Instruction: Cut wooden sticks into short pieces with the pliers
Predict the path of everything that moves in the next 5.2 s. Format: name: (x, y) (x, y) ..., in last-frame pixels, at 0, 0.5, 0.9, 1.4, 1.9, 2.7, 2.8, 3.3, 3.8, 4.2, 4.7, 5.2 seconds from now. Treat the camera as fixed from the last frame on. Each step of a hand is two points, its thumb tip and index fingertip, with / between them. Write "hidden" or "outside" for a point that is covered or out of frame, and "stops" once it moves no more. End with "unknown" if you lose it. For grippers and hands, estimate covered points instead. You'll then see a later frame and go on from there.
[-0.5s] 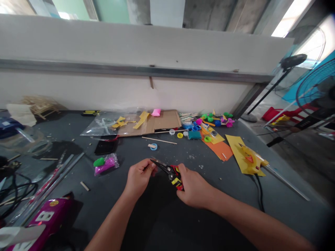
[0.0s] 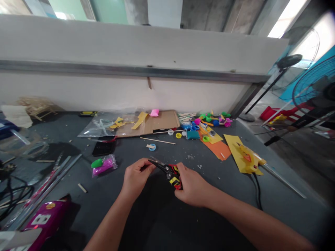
left hand: (154, 165)/(155, 167) (155, 165)/(156, 165) (153, 162)/(151, 160) (152, 164)/(153, 163) (150, 165)/(152, 167) (149, 164)/(154, 164) (149, 164)/(154, 164) (151, 165)/(155, 167) (151, 165)/(155, 166) (152, 164)/(156, 166) (151, 164)/(154, 162) (150, 165)/(154, 164)

